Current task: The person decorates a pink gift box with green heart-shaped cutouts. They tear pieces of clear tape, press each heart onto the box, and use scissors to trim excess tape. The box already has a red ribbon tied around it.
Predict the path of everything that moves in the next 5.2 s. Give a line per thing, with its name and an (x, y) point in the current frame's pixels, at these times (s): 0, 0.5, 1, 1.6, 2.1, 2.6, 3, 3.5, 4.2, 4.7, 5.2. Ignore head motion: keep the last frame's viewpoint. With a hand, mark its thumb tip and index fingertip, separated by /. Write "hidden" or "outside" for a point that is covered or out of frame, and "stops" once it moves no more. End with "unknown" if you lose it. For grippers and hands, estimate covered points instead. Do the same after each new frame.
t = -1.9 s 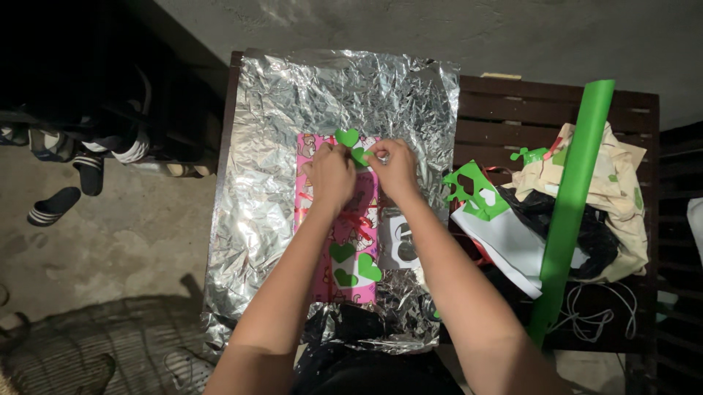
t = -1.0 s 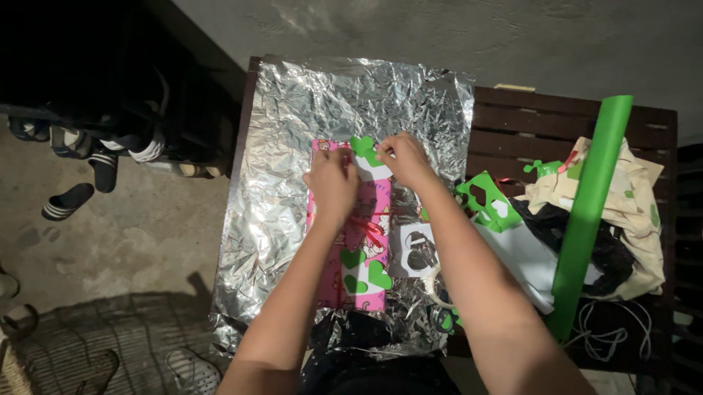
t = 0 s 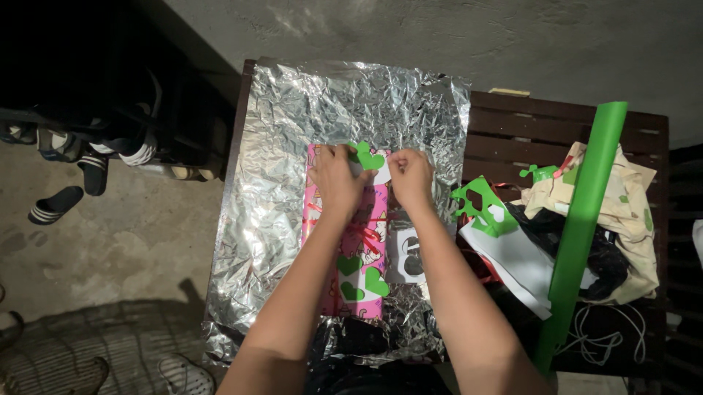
roll of clear tape: (439, 286) (439, 286) (439, 286) (439, 286) (439, 286) (439, 286) (451, 278) (447, 279) (465, 304) (508, 357) (524, 383)
left hand: (373, 175)/(351, 152) (366, 179)/(361, 156) (351, 163)/(346, 145) (343, 170)/(353, 147) (327, 218)/(321, 195) (418, 277)/(431, 259) (420, 290)/(423, 276) (431, 292)/(435, 280) (461, 319)/(455, 303) (485, 358)/(495, 332) (488, 356)/(494, 327)
right hand: (391, 159)/(393, 159) (386, 169)/(382, 165) (395, 161)/(398, 150) (406, 171)/(411, 160) (448, 204)/(455, 193) (483, 234)/(487, 226) (478, 304)/(476, 297) (470, 308)/(464, 296) (490, 310)/(482, 300) (548, 383)/(526, 372) outside

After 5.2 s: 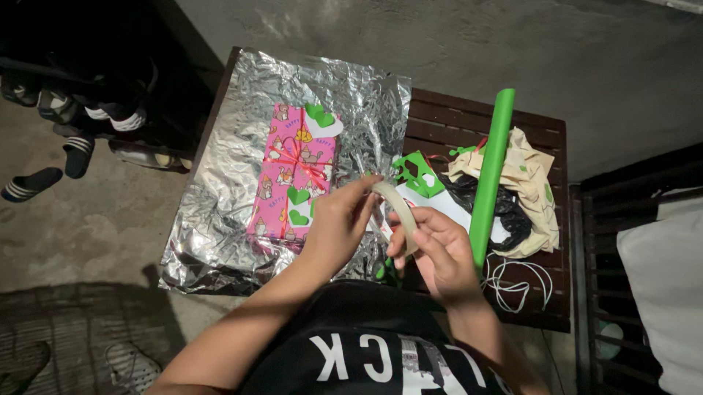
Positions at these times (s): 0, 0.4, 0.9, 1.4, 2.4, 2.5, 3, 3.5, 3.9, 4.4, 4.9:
roll of clear tape: (395, 217) (408, 207) (414, 204) (413, 211) (389, 223) (388, 221) (392, 224) (396, 226) (399, 221) (395, 215) (389, 217)
left hand: (373, 200)/(376, 178) (382, 219)/(405, 184) (404, 245)/(428, 212) (414, 229)/(410, 205) (385, 219)/(385, 211) (384, 220)/(386, 206) (381, 234)/(380, 224) (389, 213)/(388, 199) (379, 209)/(383, 207) (373, 201)/(367, 203) (378, 206)/(371, 205)
right hand: (417, 232)/(395, 218) (425, 230)/(410, 216) (432, 221)/(424, 215) (431, 206)/(414, 209) (399, 224)/(383, 223) (396, 224)/(384, 227) (398, 227)/(387, 232) (409, 217)/(387, 220) (422, 209)/(390, 216) (411, 219)/(404, 216) (424, 213)/(412, 213)

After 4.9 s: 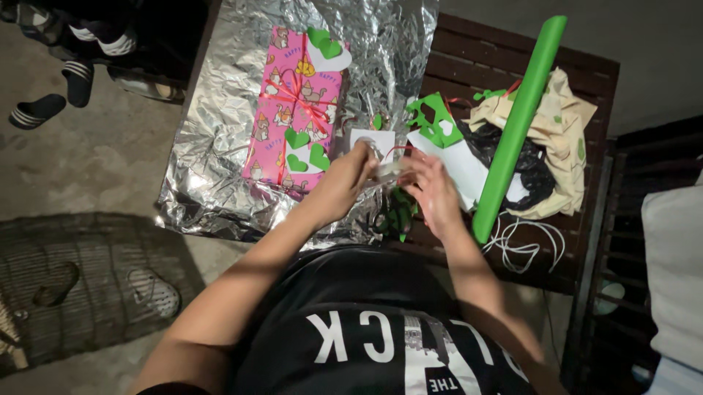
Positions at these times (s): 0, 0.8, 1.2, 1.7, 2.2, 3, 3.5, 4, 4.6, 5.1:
roll of clear tape: (390, 172) (367, 163) (372, 147) (401, 140) (417, 138) (385, 150) (379, 138) (395, 135) (407, 150) (410, 156)
gray-handled scissors: hidden (401, 206) (395, 218) (381, 200) (387, 184) (394, 203) (388, 202) stops
left hand: (375, 162)/(368, 160) (353, 160)/(355, 171) (341, 128)/(337, 135) (370, 111)/(360, 82) (374, 113)/(366, 92) (360, 123)/(368, 110) (385, 196)/(366, 108) (409, 201)/(385, 106) (409, 221)/(404, 116) (407, 237)/(405, 120)
right hand: (428, 170)/(416, 169) (396, 225)/(400, 235) (440, 276)/(377, 265) (427, 261)/(359, 268) (422, 245)/(366, 259) (393, 233)/(408, 227) (433, 203)/(429, 193) (420, 205)/(422, 196) (424, 221)/(418, 215) (414, 231)/(413, 224)

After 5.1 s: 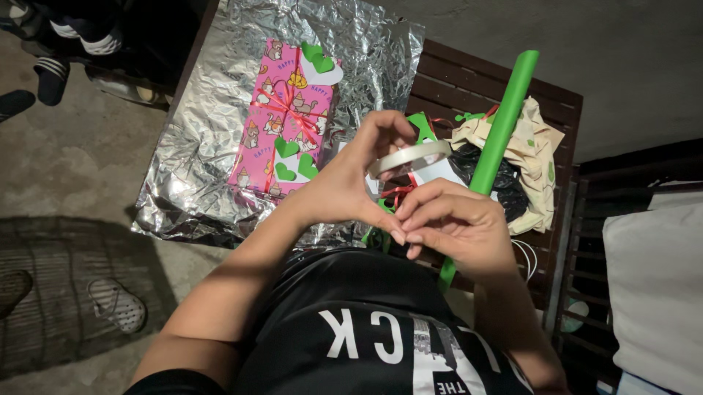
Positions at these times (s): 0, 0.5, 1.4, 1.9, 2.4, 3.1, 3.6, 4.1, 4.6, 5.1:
roll of clear tape: (411, 159) (392, 177) (413, 197) (383, 165) (358, 177) (341, 210) (332, 227) stops
green paper heart: (369, 141) (369, 141) (369, 141) (369, 141) (369, 141) (369, 141) (382, 137) (402, 132) (392, 173) (358, 219)
left hand: (403, 237)/(406, 128) (399, 227)/(395, 147) (402, 276)/(423, 178) (396, 241)/(382, 147) (377, 217)/(362, 164) (358, 193)/(357, 172) (369, 141)/(371, 137) (388, 138)/(387, 140) (375, 177)/(374, 164) (350, 213)/(346, 198)
right hand: (410, 232)/(409, 224) (409, 227)/(405, 227) (410, 278)/(394, 262) (402, 239)/(398, 235) (421, 193)/(417, 192) (413, 146)/(414, 144) (428, 160)/(426, 159) (434, 137)/(434, 134) (417, 163)/(418, 159) (380, 202)/(372, 193)

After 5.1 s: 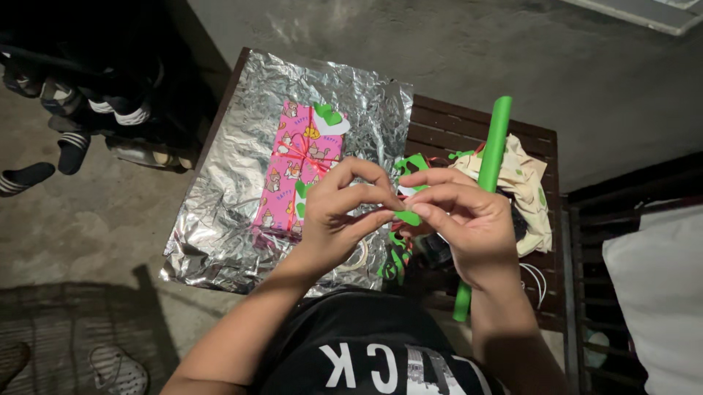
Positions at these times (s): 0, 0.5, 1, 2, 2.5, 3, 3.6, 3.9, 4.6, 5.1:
green paper heart: (408, 216) (364, 198) (327, 167) (317, 134) (315, 136) (317, 138) (317, 138) (322, 133) stops
left hand: (396, 216)/(395, 203) (356, 201)/(355, 187) (320, 173)/(298, 159) (300, 141)/(300, 133) (309, 157)/(313, 143) (310, 156)/(316, 142) (305, 148)/(309, 142) (312, 154)/(311, 137) (353, 220)/(357, 208) (354, 239)/(354, 235)
right hand: (417, 207)/(410, 200) (390, 199)/(373, 183) (340, 179)/(342, 171) (325, 148)/(334, 142) (323, 149)/(332, 142) (323, 152)/(328, 148) (330, 156)/(327, 151) (357, 164)/(356, 157) (384, 252)/(386, 246) (376, 258)/(377, 249)

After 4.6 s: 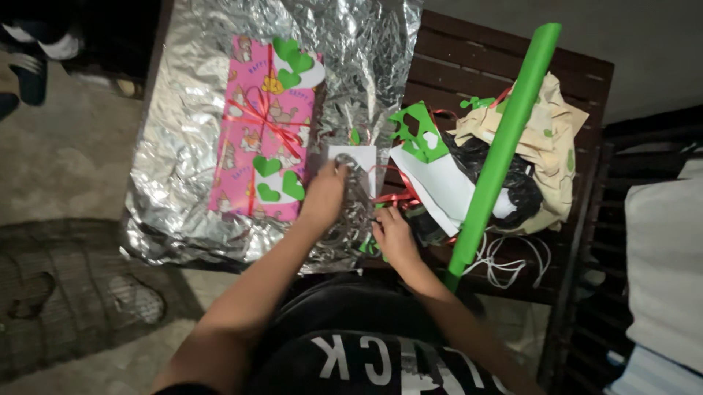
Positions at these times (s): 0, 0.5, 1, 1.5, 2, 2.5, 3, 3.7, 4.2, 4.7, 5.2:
roll of clear tape: (351, 223) (351, 220) (376, 199) (354, 226) (337, 250) (361, 257) (410, 287) (404, 296) (405, 330) (401, 281) (408, 326)
left hand: (338, 180)/(343, 164) (340, 201)/(341, 195) (353, 201)/(350, 178) (358, 238)/(352, 179) (354, 296)/(319, 203) (365, 295)/(365, 192) (430, 338)/(403, 242) (413, 323)/(400, 269) outside/(372, 267) (416, 349)/(385, 209) (430, 362)/(377, 286)
right hand: (375, 220)/(377, 213) (365, 225)/(368, 213) (384, 215)/(377, 218) (354, 247)/(345, 233) (365, 260)/(354, 237) (390, 287)/(378, 260) (446, 278)/(417, 266) (440, 272)/(407, 273) (439, 343)/(408, 317) (422, 302)/(403, 275) (454, 338)/(418, 276)

